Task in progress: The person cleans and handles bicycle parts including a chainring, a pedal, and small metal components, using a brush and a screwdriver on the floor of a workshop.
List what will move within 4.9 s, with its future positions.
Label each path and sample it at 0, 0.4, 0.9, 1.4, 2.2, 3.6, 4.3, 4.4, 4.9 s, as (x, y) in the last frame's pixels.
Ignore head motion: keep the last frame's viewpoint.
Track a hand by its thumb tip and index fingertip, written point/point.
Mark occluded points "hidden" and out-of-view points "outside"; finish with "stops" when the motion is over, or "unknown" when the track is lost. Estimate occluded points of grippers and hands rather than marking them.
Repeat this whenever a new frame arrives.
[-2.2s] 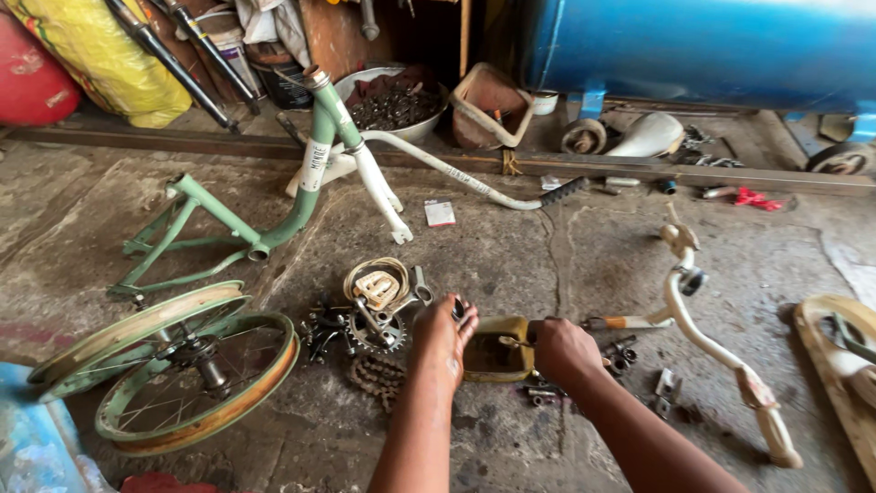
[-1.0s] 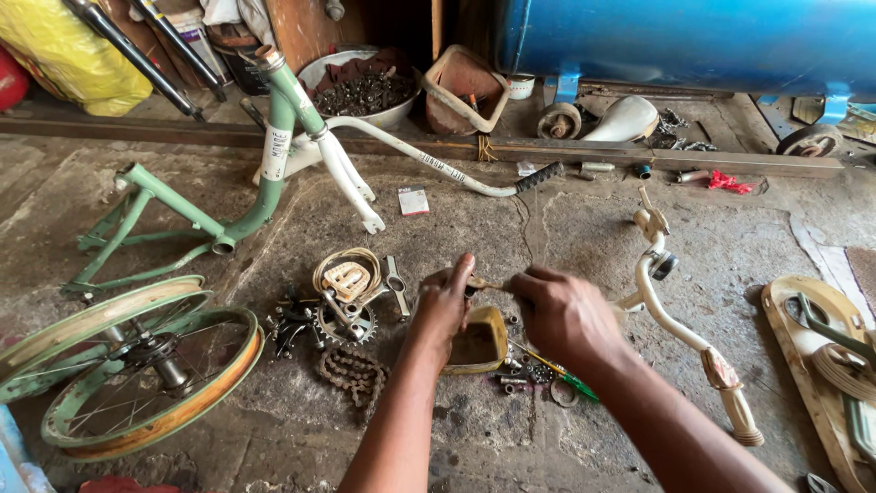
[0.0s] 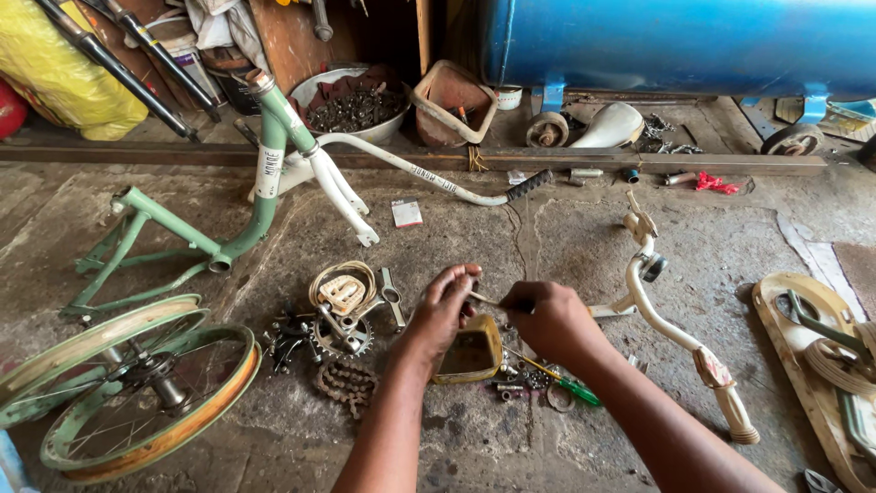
small dark metal bearing cup: (467, 304) (466, 300) (464, 292) (447, 298) (463, 283) (446, 269) (442, 272) (456, 270) (451, 277)
dirty cream toothbrush: (498, 305) (498, 291) (497, 291) (509, 285) (511, 282) (485, 296) (529, 279) (550, 281) (535, 288)
left hand: (459, 279)/(477, 278) (464, 274)/(468, 293) (458, 270)/(473, 275) (441, 275)/(459, 279) (445, 256)/(473, 260) (415, 238)/(452, 243) (467, 262)/(464, 256) (481, 263)/(477, 257) (478, 271)/(475, 264)
right hand: (513, 309)/(506, 311) (519, 291)/(504, 291) (514, 293)/(500, 292) (522, 294)/(516, 284) (516, 292)/(514, 285) (499, 301)/(500, 307) (522, 243)/(532, 250) (512, 242)/(522, 246) (525, 230)/(532, 228)

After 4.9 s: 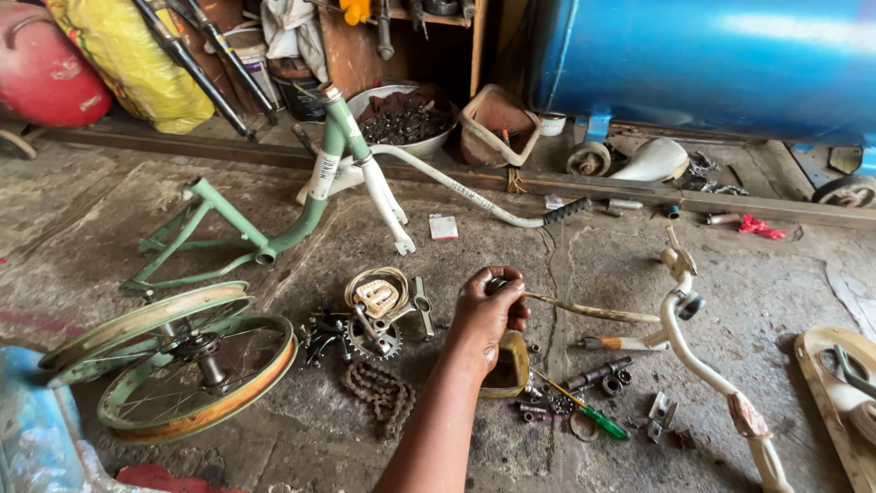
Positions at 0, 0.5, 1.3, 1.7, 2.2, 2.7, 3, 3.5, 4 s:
small dark metal bearing cup: (495, 286) (500, 288) (513, 274) (495, 271) (509, 269) (500, 273) (485, 275) (473, 298) (478, 296)
dirty cream toothbrush: (578, 308) (581, 317) (598, 301) (576, 302) (542, 267) (530, 272) (504, 303) (516, 349) (544, 318)
left hand: (522, 284)/(520, 278) (529, 283)/(524, 280) (535, 273)/(531, 267) (521, 271)/(520, 265) (498, 237)/(526, 251) (491, 244)/(514, 243) (476, 251)/(496, 244) (464, 293)/(473, 284) (458, 261)/(490, 295)
right hand: (575, 250)/(581, 249) (581, 227)/(584, 226) (620, 233)/(614, 225) (653, 181)/(648, 178) (556, 275)/(552, 268) (551, 281)/(545, 281) (523, 315)/(515, 307) (536, 360)/(525, 354) (553, 325)/(544, 318)

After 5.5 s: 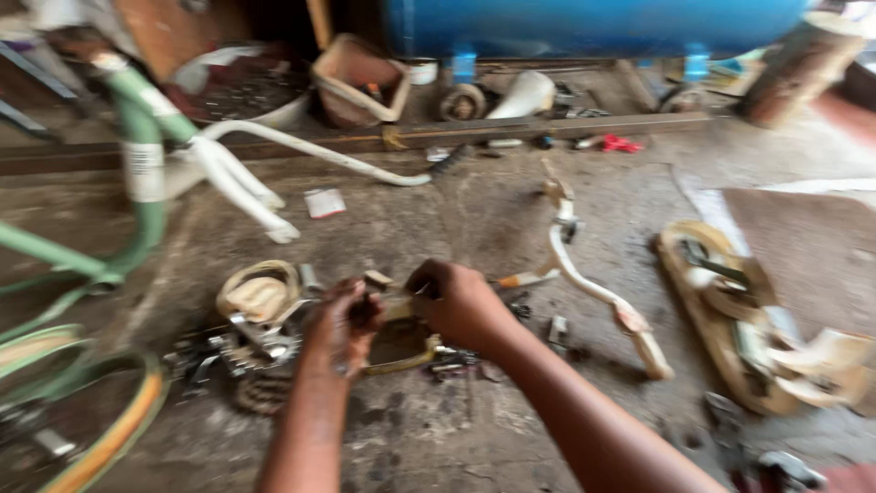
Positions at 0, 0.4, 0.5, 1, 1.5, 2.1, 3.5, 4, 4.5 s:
small dark metal bearing cup: (363, 307) (388, 285) (384, 279) (370, 273) (368, 265) (374, 251) (369, 253) (358, 260) (386, 271)
dirty cream toothbrush: (402, 289) (412, 277) (395, 270) (388, 278) (377, 276) (389, 255) (450, 238) (414, 260) (394, 260)
left hand: (353, 282)/(359, 282) (366, 267)/(385, 269) (368, 267)/(386, 259) (316, 248)/(362, 246) (324, 232)/(372, 235) (330, 228)/(376, 227) (365, 245)/(370, 229) (327, 235)/(362, 245) (346, 240)/(382, 251)
right hand: (418, 304)/(414, 288) (422, 290)/(412, 275) (412, 289)/(402, 276) (403, 291)/(389, 280) (399, 296)/(385, 279) (407, 277)/(395, 270) (456, 252)/(446, 239) (424, 271)/(414, 260) (407, 272)/(398, 268)

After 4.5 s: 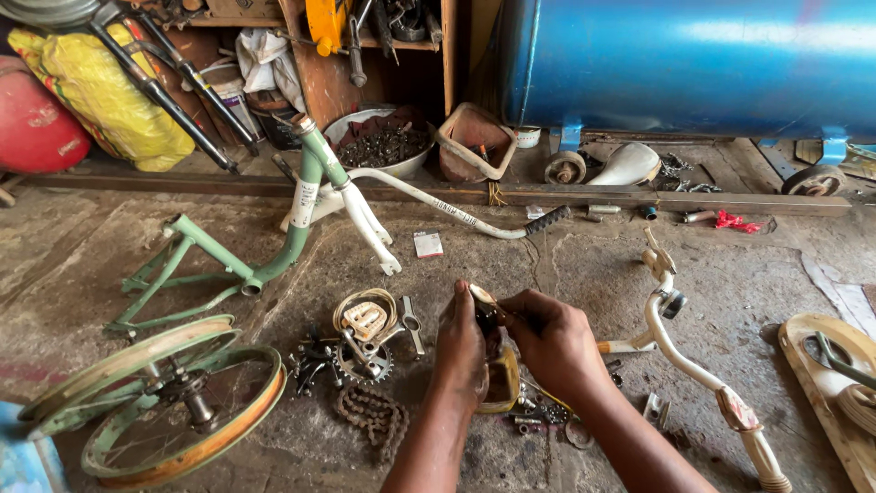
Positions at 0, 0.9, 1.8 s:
small dark metal bearing cup: (486, 315) hidden (477, 296)
dirty cream toothbrush: (497, 307) (487, 312) (523, 299)
left hand: (455, 282)/(483, 296) (434, 275)/(474, 296) (463, 281)/(481, 278)
right hand: (508, 320)/(500, 314) (503, 322)/(496, 316) (534, 312)/(527, 298)

